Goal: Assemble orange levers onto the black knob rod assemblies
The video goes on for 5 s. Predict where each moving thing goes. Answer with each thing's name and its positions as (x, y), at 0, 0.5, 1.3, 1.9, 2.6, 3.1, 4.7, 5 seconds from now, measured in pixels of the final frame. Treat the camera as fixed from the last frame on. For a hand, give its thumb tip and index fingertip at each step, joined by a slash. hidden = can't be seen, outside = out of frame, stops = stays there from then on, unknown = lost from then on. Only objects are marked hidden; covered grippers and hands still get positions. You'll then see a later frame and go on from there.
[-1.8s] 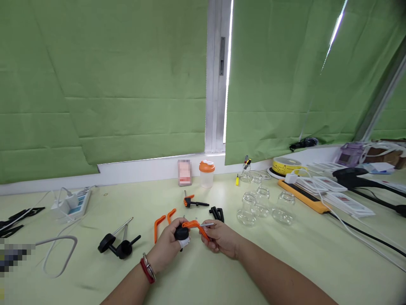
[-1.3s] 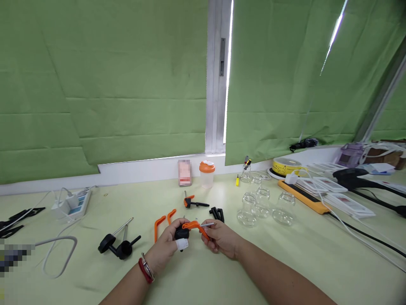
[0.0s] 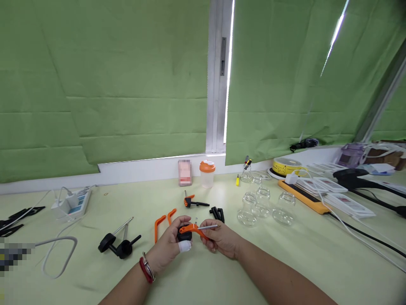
black knob rod assembly: (185, 236) (185, 238) (185, 241) (182, 240) (168, 223) (168, 225) (183, 237) (186, 239)
orange lever: (193, 228) (193, 231) (192, 232) (190, 232) (175, 216) (175, 217) (191, 230) (192, 232)
long metal bolt: hidden hidden hidden hidden (176, 231) (177, 232) hidden (178, 247)
left hand: (192, 244)/(191, 221) (191, 248)/(193, 222) (182, 224)/(190, 220) (181, 224)/(186, 217) (166, 214)/(168, 210) (167, 215)/(169, 211) (182, 221)/(186, 223) (188, 225)/(191, 228)
right hand: (201, 229)/(202, 231) (198, 233)/(202, 232) (198, 234)/(202, 233) (197, 234)/(200, 235) (191, 242)/(180, 236) (186, 241)/(181, 238) outside (181, 243)/(172, 242)

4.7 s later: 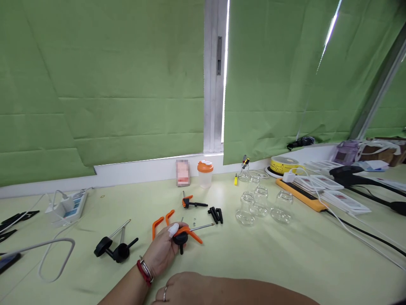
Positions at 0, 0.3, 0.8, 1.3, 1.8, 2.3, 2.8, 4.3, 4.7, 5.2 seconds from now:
black knob rod assembly: (181, 239) (184, 241) (190, 245) (191, 244) (191, 245) (190, 245) (188, 246) (187, 240) (185, 241) (181, 233)
orange lever: (189, 231) (189, 233) (190, 237) (191, 236) (190, 237) (187, 238) (185, 239) (180, 243) (180, 239) (184, 229)
long metal bolt: hidden (175, 249) (188, 223) (189, 223) (188, 229) (187, 232) hidden hidden hidden hidden
left hand: (180, 222)/(184, 225) (185, 227)/(189, 229) (189, 227)/(194, 231) (189, 228)/(194, 232) (189, 229)/(193, 235) (188, 228)/(191, 234) (188, 228)/(190, 234) (185, 224)/(191, 225) (196, 247)/(197, 230) (196, 243)/(198, 227)
right hand: outside (178, 245)/(169, 244) (191, 215)/(188, 214) (190, 215)/(189, 215) (188, 220)/(186, 219) (189, 226)/(185, 226) (190, 230)/(184, 232) (184, 249)/(180, 242) (192, 246)/(180, 241) (186, 250)/(179, 243)

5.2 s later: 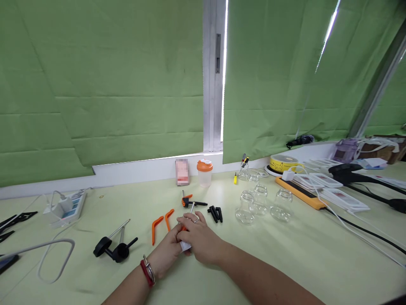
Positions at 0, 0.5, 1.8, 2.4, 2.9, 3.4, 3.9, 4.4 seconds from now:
black knob rod assembly: (181, 233) (177, 225) (173, 222) (174, 224) (174, 223) (173, 226) stops
orange lever: (184, 229) (179, 217) (175, 211) stops
black plastic handle sleeve: (213, 214) hidden (195, 226) (193, 228) stops
left hand: (195, 242)/(197, 227) (185, 226)/(183, 224) (178, 220)/(178, 218) (179, 222)/(179, 220) (179, 222)/(179, 220) (186, 232)/(180, 221) stops
right hand: (186, 249)/(179, 243) (211, 211)/(205, 199) (197, 228)/(193, 229) (195, 230)/(192, 232) (195, 230)/(192, 232) stops

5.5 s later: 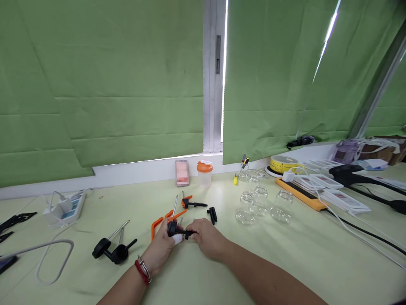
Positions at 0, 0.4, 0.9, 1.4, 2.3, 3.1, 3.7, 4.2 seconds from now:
black knob rod assembly: (172, 226) (172, 225) (171, 223) (174, 220) (178, 218) (179, 221) stops
black plastic handle sleeve: (190, 233) (187, 233) (186, 234) (189, 245) (189, 248) stops
right hand: (193, 236)/(185, 237) (191, 236)/(181, 234) (189, 237)/(180, 237) (185, 241)/(180, 242) (182, 240)/(177, 237) stops

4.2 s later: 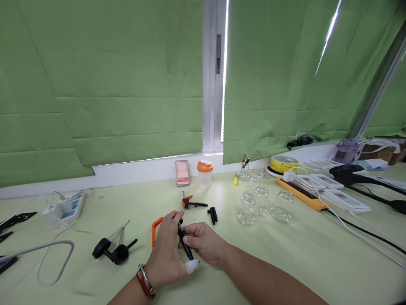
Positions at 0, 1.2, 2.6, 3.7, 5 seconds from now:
black knob rod assembly: (180, 224) (182, 237) (184, 265) stops
left hand: (190, 256)/(184, 212) (192, 263)/(187, 219) (185, 253)/(194, 245) (184, 245)/(195, 237) (187, 248)/(197, 238)
right hand: (184, 241)/(178, 239) (199, 226)/(196, 230) (199, 230)/(196, 232) (188, 250)/(183, 243) (187, 267)/(184, 252)

